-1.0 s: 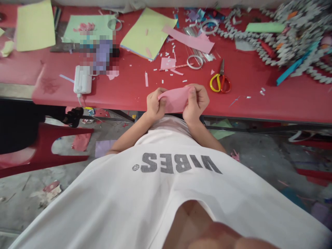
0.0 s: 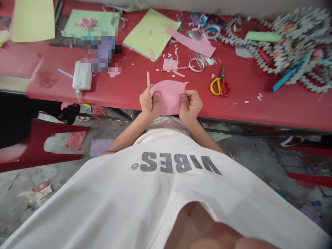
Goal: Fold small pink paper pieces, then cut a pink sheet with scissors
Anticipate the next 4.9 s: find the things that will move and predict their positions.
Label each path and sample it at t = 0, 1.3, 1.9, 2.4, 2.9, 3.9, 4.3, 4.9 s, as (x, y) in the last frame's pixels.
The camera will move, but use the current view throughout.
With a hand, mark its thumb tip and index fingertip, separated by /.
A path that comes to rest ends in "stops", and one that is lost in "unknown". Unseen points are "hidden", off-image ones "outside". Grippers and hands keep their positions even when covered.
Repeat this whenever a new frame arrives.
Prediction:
pink paper sheet: (169, 97) (159, 88) (166, 65) (164, 70) (158, 65) (171, 47) (163, 52) (172, 64)
left hand: (156, 93)/(157, 92) (148, 86)/(150, 81) (154, 52)/(156, 69) (153, 54)/(158, 69) (144, 56)/(149, 67) (173, 75)/(167, 75) (162, 67)/(158, 70) (166, 78)/(163, 76)
right hand: (183, 94)/(180, 97) (170, 100)/(173, 99) unknown

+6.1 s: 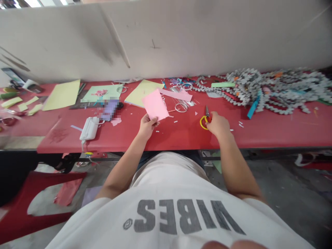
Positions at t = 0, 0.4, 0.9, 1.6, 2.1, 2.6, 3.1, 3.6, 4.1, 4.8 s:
pink paper sheet: (155, 106) (153, 88) (142, 93) stops
scissors with yellow and red handles: (206, 118) (203, 108) (166, 112) (166, 117) (165, 118) (165, 118) (164, 120) stops
left hand: (159, 117)/(154, 116) (156, 101)/(152, 102) (148, 103)/(144, 104) stops
right hand: (206, 124)/(210, 116) (198, 111)/(202, 107) (166, 109)/(161, 115) (176, 112)/(162, 120) (171, 114)/(161, 124) (170, 114)/(161, 124) (170, 113)/(160, 124) stops

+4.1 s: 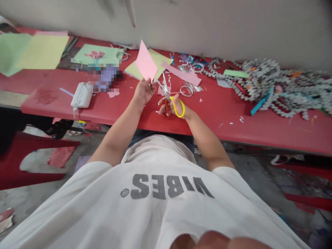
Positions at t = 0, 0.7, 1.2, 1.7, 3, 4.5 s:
pink paper sheet: (146, 62) (147, 63) (147, 64) (148, 63) (155, 64) (162, 70)
left hand: (151, 78)/(148, 78) (151, 79)/(149, 79) (151, 79)/(149, 79) (149, 76)/(148, 78) (156, 80)/(155, 78) (165, 86)/(162, 83)
right hand: (172, 90)/(162, 103) (174, 91)/(162, 103) (172, 91)/(162, 104) (175, 89)/(161, 105) (180, 89)/(164, 99) (177, 92)/(167, 100)

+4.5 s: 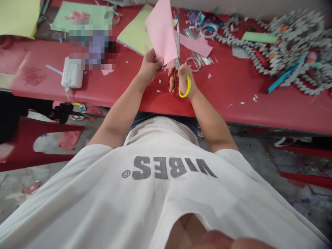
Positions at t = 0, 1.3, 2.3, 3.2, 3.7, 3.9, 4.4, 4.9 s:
pink paper sheet: (162, 33) (164, 35) (163, 31) (163, 40) (163, 45) (162, 45) (161, 46) (165, 50)
right hand: (182, 61)/(169, 75) (186, 59)/(170, 76) (183, 60)/(171, 71) (184, 64)/(168, 81) (182, 66)/(169, 75) (177, 68)/(166, 74) (174, 71)/(164, 75) (180, 66)/(166, 71)

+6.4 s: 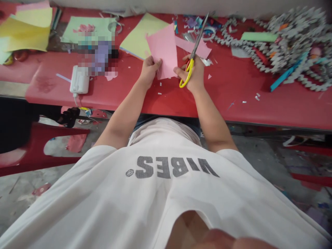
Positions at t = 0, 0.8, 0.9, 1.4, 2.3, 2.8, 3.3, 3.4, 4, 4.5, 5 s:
pink paper sheet: (163, 52) (170, 65) (170, 64) (170, 66) (170, 67) (172, 67) (179, 67) (175, 73) (185, 68) (184, 71) (181, 75)
scissors with yellow and red handles: (191, 61) (194, 60) (194, 60) (197, 58) (199, 56) (197, 58) (202, 57) (196, 59) (209, 56) (208, 57) (204, 59)
left hand: (162, 57)/(162, 55) (166, 59)/(171, 59) (167, 59)/(173, 62) (176, 65)/(175, 70) (170, 59)/(173, 61) (170, 58)/(169, 54) (160, 109)/(164, 90) (158, 100)/(161, 82) (160, 101)/(167, 93) (159, 64)/(158, 57) (157, 55)/(153, 49)
right hand: (173, 65)/(184, 61) (176, 64)/(187, 63) (176, 64)/(187, 63) (178, 65)/(190, 61) (179, 60)/(190, 56) (178, 56)/(186, 53) (184, 57)/(188, 56) (184, 59)/(188, 59) (197, 52)/(200, 55) (194, 54)/(198, 56) (190, 60)/(194, 59)

